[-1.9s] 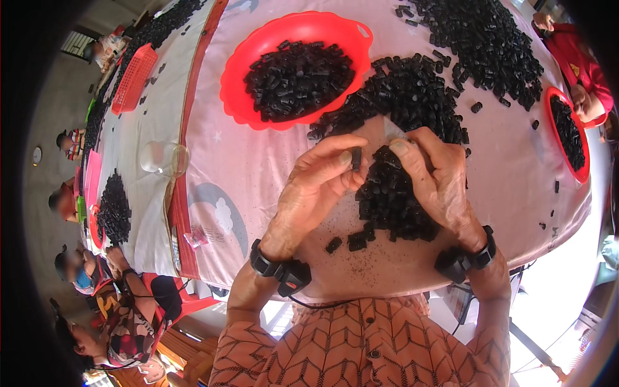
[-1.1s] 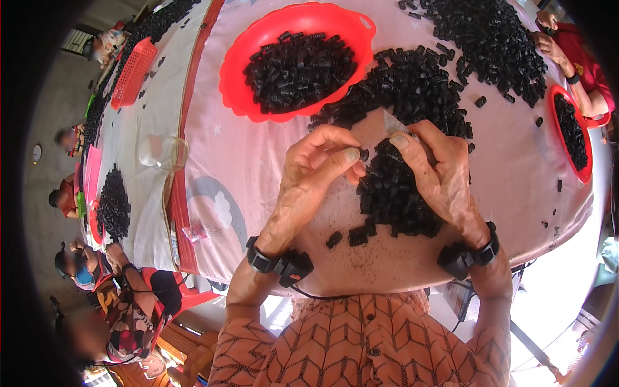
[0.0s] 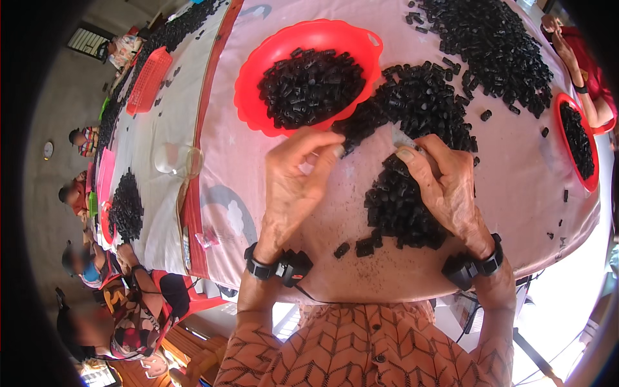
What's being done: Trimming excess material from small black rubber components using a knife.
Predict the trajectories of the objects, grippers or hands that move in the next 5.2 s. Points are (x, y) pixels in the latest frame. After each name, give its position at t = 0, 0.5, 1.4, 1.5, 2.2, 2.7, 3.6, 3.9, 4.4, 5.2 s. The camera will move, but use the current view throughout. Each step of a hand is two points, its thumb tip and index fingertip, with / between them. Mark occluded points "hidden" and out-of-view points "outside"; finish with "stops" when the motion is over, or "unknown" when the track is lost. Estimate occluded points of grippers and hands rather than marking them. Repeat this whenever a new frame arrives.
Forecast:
small metal knife: (407, 142) (405, 145) (409, 131) (409, 132) (409, 131) (418, 128) (428, 130) (428, 128) (427, 129) (423, 133)
red scalloped plastic bowl: (308, 77) (308, 79) (306, 75) (305, 74) (303, 68) (303, 68) (303, 68) (302, 67) (295, 75) (314, 76)
left hand: (332, 157)/(334, 139) (358, 175)/(337, 124) (371, 148)/(350, 104) (367, 145)/(345, 102) (381, 132)/(368, 96) (415, 190)/(419, 150) (355, 137)/(350, 125) (305, 119)/(324, 128) (256, 125)/(270, 129) (286, 123)/(288, 130)
right hand: (401, 153)/(420, 163) (400, 156)/(419, 163) (407, 146)/(425, 156) (407, 147)/(426, 156) (405, 144)/(420, 151) (415, 137)/(428, 144) (417, 137)/(425, 115) (416, 137)/(426, 113) (415, 138)/(425, 116) (413, 141)/(422, 123)

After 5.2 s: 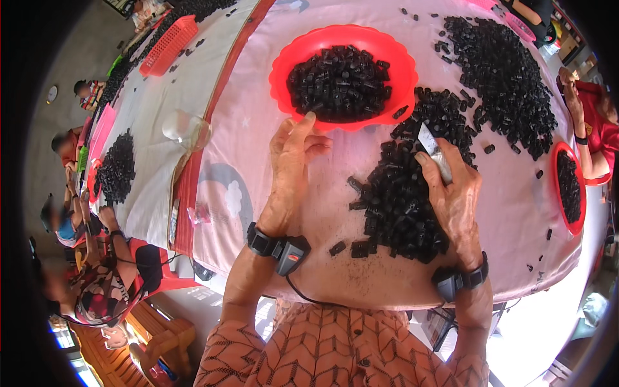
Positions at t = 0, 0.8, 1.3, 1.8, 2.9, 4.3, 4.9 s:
small metal knife: (434, 152) (436, 150) (439, 149) (436, 153) (410, 165) (396, 179) (394, 179)
small black rubber piece: hidden (354, 188) (364, 158) (388, 147) (388, 153) (388, 161) (389, 162)
left hand: (307, 115)/(307, 122) (346, 188)/(357, 180) (361, 163)/(373, 147) (384, 152)/(394, 135) (377, 154)/(386, 142) (376, 157)/(391, 146) (376, 159)/(392, 150)
right hand: (424, 157)/(435, 143) (424, 155)/(437, 144) (431, 157)/(442, 145) (426, 160)/(439, 147) (402, 176)/(413, 164) (391, 191)/(404, 172) (387, 191)/(401, 170)

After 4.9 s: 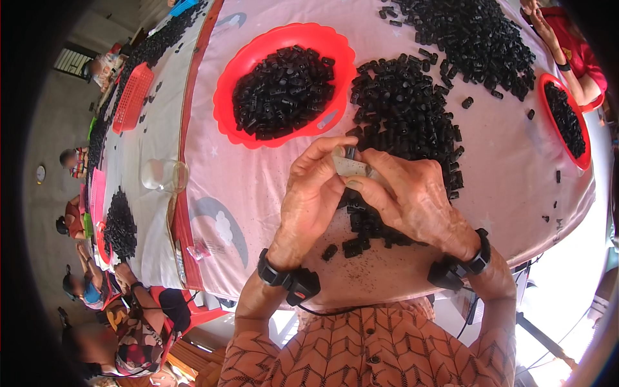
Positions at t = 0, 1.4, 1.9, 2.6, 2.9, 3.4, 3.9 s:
small metal knife: (360, 169) (356, 170) (373, 151) (384, 141) (382, 140) (389, 140) (386, 134)
small black rubber piece: (350, 154) (349, 155) (353, 161) (351, 160) (348, 164) (299, 126) hidden
left hand: (335, 155)/(350, 139) (336, 157)/(347, 143) (339, 155)/(353, 142) (343, 159)/(354, 146) (341, 158)/(354, 150) (304, 136)/(301, 116) (342, 190)/(349, 179)
right hand: (355, 185)/(366, 158) (353, 185)/(369, 168) (369, 163)/(378, 158) (378, 150)/(388, 149) (376, 151)/(386, 149) (381, 151)/(392, 147) (379, 147)/(391, 143)

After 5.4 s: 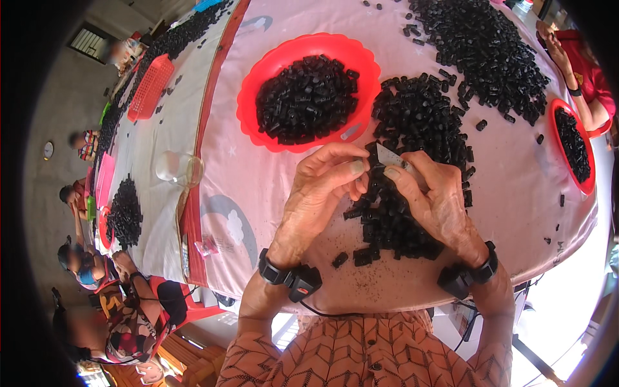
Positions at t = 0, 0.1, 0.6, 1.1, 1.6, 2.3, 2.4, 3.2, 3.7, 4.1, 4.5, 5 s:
small metal knife: hidden (397, 163) (396, 164) (380, 183) (379, 183) (375, 181) (375, 178) (395, 160) (381, 178) (379, 179) (378, 179) (397, 169)
small black rubber piece: (366, 165) (365, 167) (370, 170) (369, 165) (372, 167) (373, 169) (374, 169) (373, 169) (373, 163) (373, 164) (372, 165) (379, 178)
left hand: (356, 166)/(362, 152) (357, 166)/(364, 155) (354, 161)/(371, 155) (357, 161)/(371, 148) (358, 167)/(372, 152) (360, 172)/(372, 158) (361, 171)/(373, 157) (369, 177)/(376, 157) (357, 169)/(370, 151) (358, 169)/(371, 152) (358, 170)/(371, 153) (373, 177)/(383, 167)

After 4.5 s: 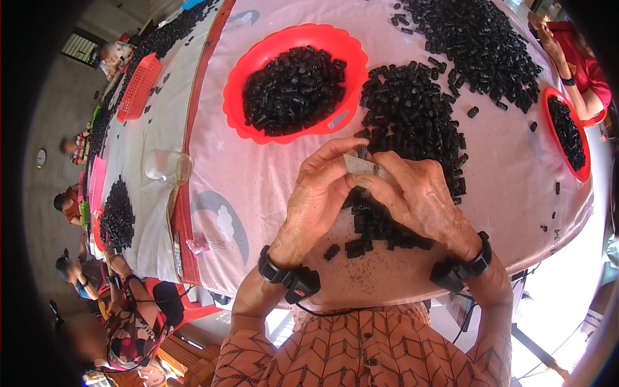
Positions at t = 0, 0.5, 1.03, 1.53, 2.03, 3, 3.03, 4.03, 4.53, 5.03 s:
small metal knife: (368, 167) (387, 156) (390, 138) (403, 126) (399, 148) (377, 174) (372, 177) (365, 186) (363, 185) (361, 181)
small black rubber piece: (362, 154) (369, 167) hidden hidden hidden hidden hidden hidden hidden hidden
small black rubber piece: hidden hidden hidden (346, 201) (351, 155) (346, 165) (344, 164) (357, 169) stops
left hand: (347, 159)/(360, 142) (362, 165)/(372, 155) (317, 146)/(315, 134) (341, 204)/(343, 194) (342, 161)/(352, 138) (340, 164)/(350, 149) (337, 162)/(348, 147) (343, 172)/(357, 151) (345, 175)/(358, 155) (347, 176)/(358, 157)
right hand: (365, 181)/(384, 174) (376, 168)/(387, 156) (381, 155)/(390, 130) (405, 145)/(412, 136) (400, 162)/(404, 151) (377, 188)/(384, 169) (375, 192)/(382, 171) (367, 199)/(372, 170) (367, 199)/(371, 172) (364, 197)/(373, 177)

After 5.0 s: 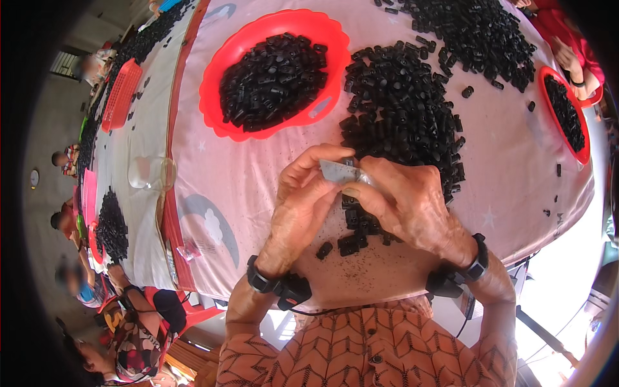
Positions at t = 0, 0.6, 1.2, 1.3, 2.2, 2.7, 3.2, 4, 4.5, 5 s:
small metal knife: (349, 174) (384, 148) (381, 150) (384, 149) (385, 145) (389, 145) (383, 154) (367, 173) (356, 180) (352, 178)
small black rubber piece: (348, 163) (343, 166) (337, 173) (337, 173) hidden hidden hidden hidden hidden hidden
small black rubber piece: hidden hidden hidden hidden (342, 185) (342, 169) (347, 159) (353, 162) (339, 159) (341, 162)
left hand: (333, 170)/(345, 148) (328, 163)/(342, 145) (330, 161)/(338, 151) (333, 160)/(340, 152) (336, 187)/(343, 177) (337, 177)/(342, 164) (339, 171)/(338, 150) (334, 169)/(351, 150) (323, 163)/(339, 143) (323, 166)/(339, 144)
right hand: (354, 192)/(362, 169) (378, 162)/(387, 156) (376, 164)/(387, 157) (378, 164)/(389, 156) (378, 159)/(392, 152) (382, 159)/(394, 149) (375, 172)/(389, 160) (365, 189)/(378, 175) (357, 195)/(370, 177) (356, 199)/(363, 168)

